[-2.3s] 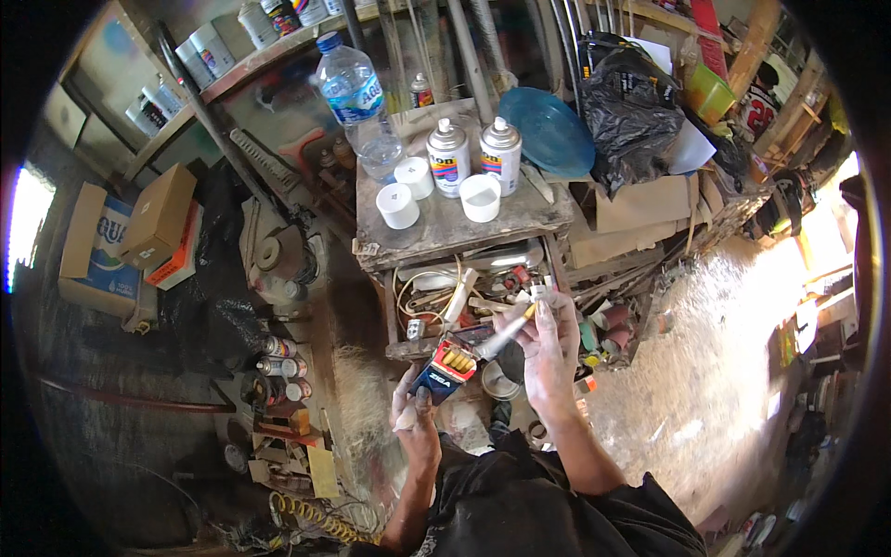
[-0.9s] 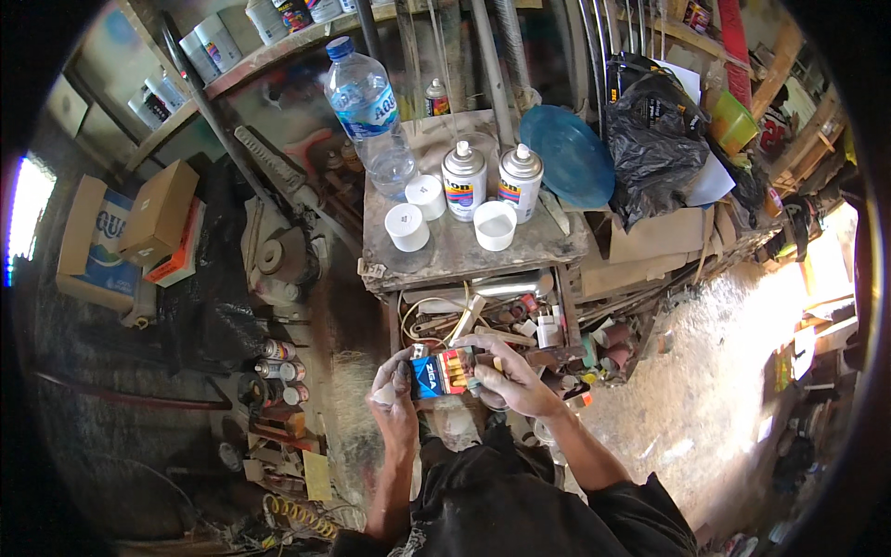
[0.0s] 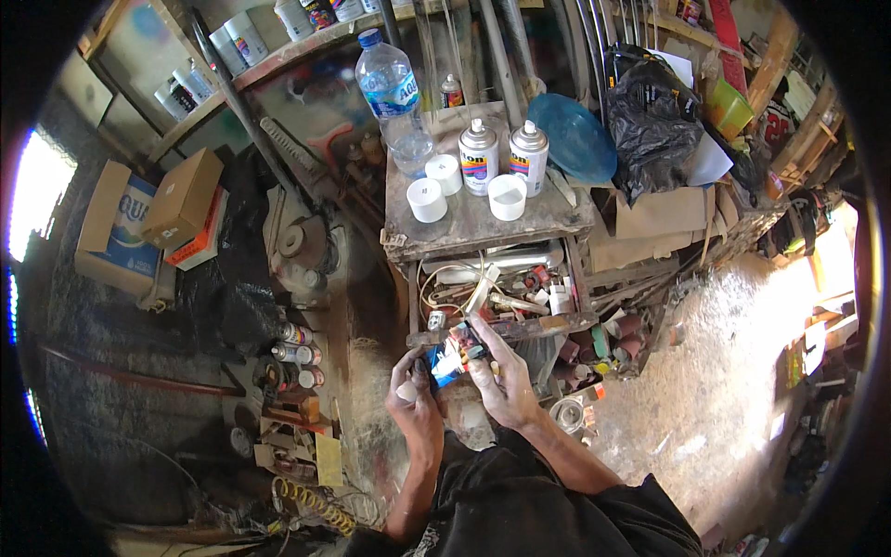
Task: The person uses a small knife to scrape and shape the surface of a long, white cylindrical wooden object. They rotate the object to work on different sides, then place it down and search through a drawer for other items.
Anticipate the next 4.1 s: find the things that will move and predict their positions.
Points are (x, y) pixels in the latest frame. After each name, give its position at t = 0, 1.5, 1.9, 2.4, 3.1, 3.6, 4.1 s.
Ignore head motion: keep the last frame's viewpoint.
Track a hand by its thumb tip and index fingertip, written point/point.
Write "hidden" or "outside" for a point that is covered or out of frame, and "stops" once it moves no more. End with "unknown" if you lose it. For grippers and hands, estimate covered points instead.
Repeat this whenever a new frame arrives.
blue and red cigarette pack: (451, 356) (517, 281) hidden hidden hidden hidden hidden
white cigarette: (494, 369) hidden hidden hidden (394, 347) (361, 290) (366, 291)
small white glue bottle: (406, 391) (451, 344) (406, 364) (412, 385) (365, 388) (393, 335) (396, 335)
left hand: (417, 363)/(422, 354) (465, 324)/(462, 303) (417, 342)/(423, 335) (433, 365)/(439, 356) (388, 367)/(384, 371) (391, 315)/(367, 304) (391, 320)/(373, 302)
right hand: (471, 363)/(479, 317) (541, 283)/(536, 294) (548, 252)/(533, 260) (489, 325)/(491, 314) (521, 298)/(506, 285) (501, 306)/(488, 289) (528, 303)/(522, 292)

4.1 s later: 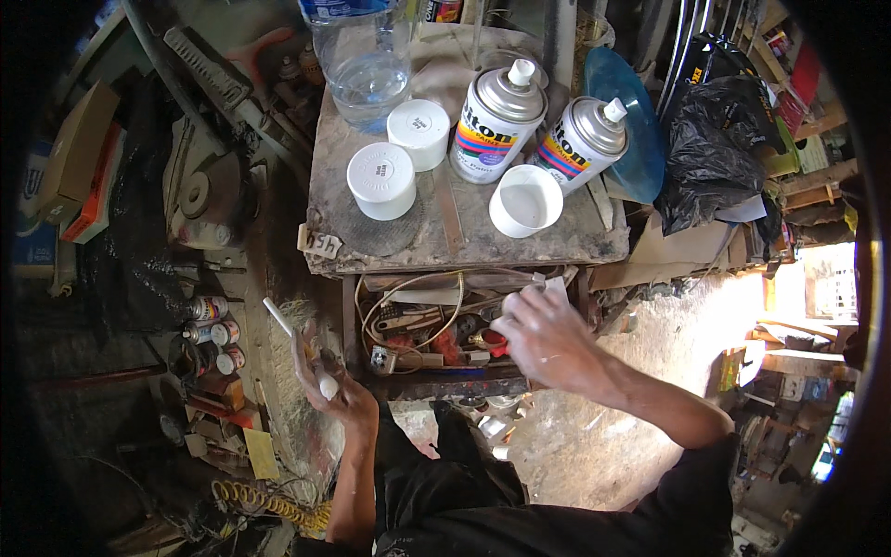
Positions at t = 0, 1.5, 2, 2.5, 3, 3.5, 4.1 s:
right hand: (510, 341)/(504, 322) (501, 335)/(490, 302) (512, 332)/(500, 314) (503, 320)/(486, 303) (491, 312)/(490, 303) (509, 315)/(507, 297) (498, 319)/(491, 291)

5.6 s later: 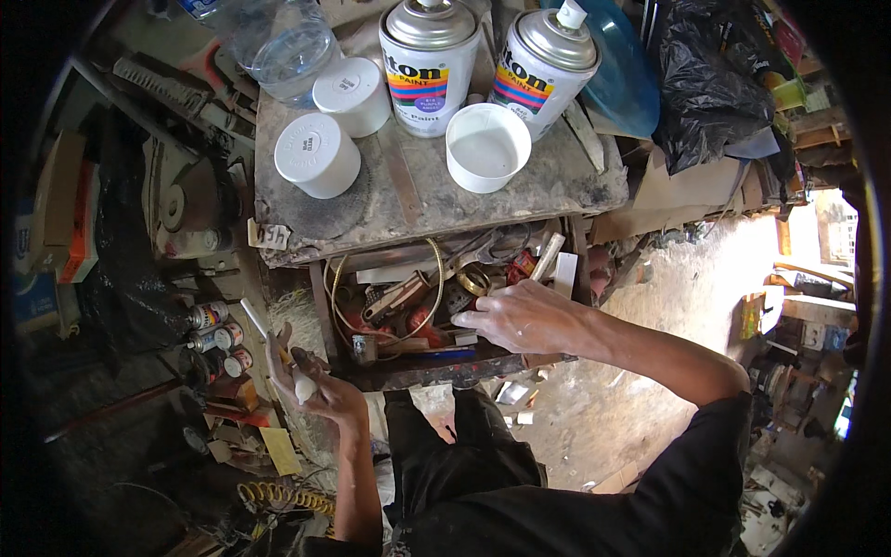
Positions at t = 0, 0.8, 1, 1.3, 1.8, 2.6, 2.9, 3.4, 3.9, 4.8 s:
small white glue bottle: (303, 389) (305, 392) (302, 393) (300, 393) (302, 391) (299, 393) (297, 389) (302, 391) (285, 397) (285, 391)
white permanent marker: (546, 260) (534, 274) (539, 273) (545, 272) (545, 272) (536, 283) (543, 288) (554, 295) (580, 283) (452, 297)
flat white rectangular block: (564, 274) (540, 307) (549, 298) (565, 281) stops
chrome metal pipe: (425, 256) (425, 256) (425, 256) (425, 256) (425, 256) (425, 256) (439, 252) (449, 258) stops
left hand: (295, 364)/(267, 342) (296, 366)/(268, 343) (299, 366)/(277, 345) (294, 367)/(273, 348) (296, 368)/(269, 343) (297, 368)/(291, 356) (298, 364)/(284, 351) (294, 361)/(276, 345) (282, 369)/(269, 353) (288, 363)/(253, 337)
right hand: (489, 331)/(472, 321) (537, 286)/(527, 261) (516, 283)/(519, 247) (501, 338)/(505, 317) (494, 369)/(488, 332) (551, 282)/(558, 240) (509, 266)/(515, 229) (541, 311)/(539, 280) (609, 262)/(612, 249) (529, 260)/(527, 232)

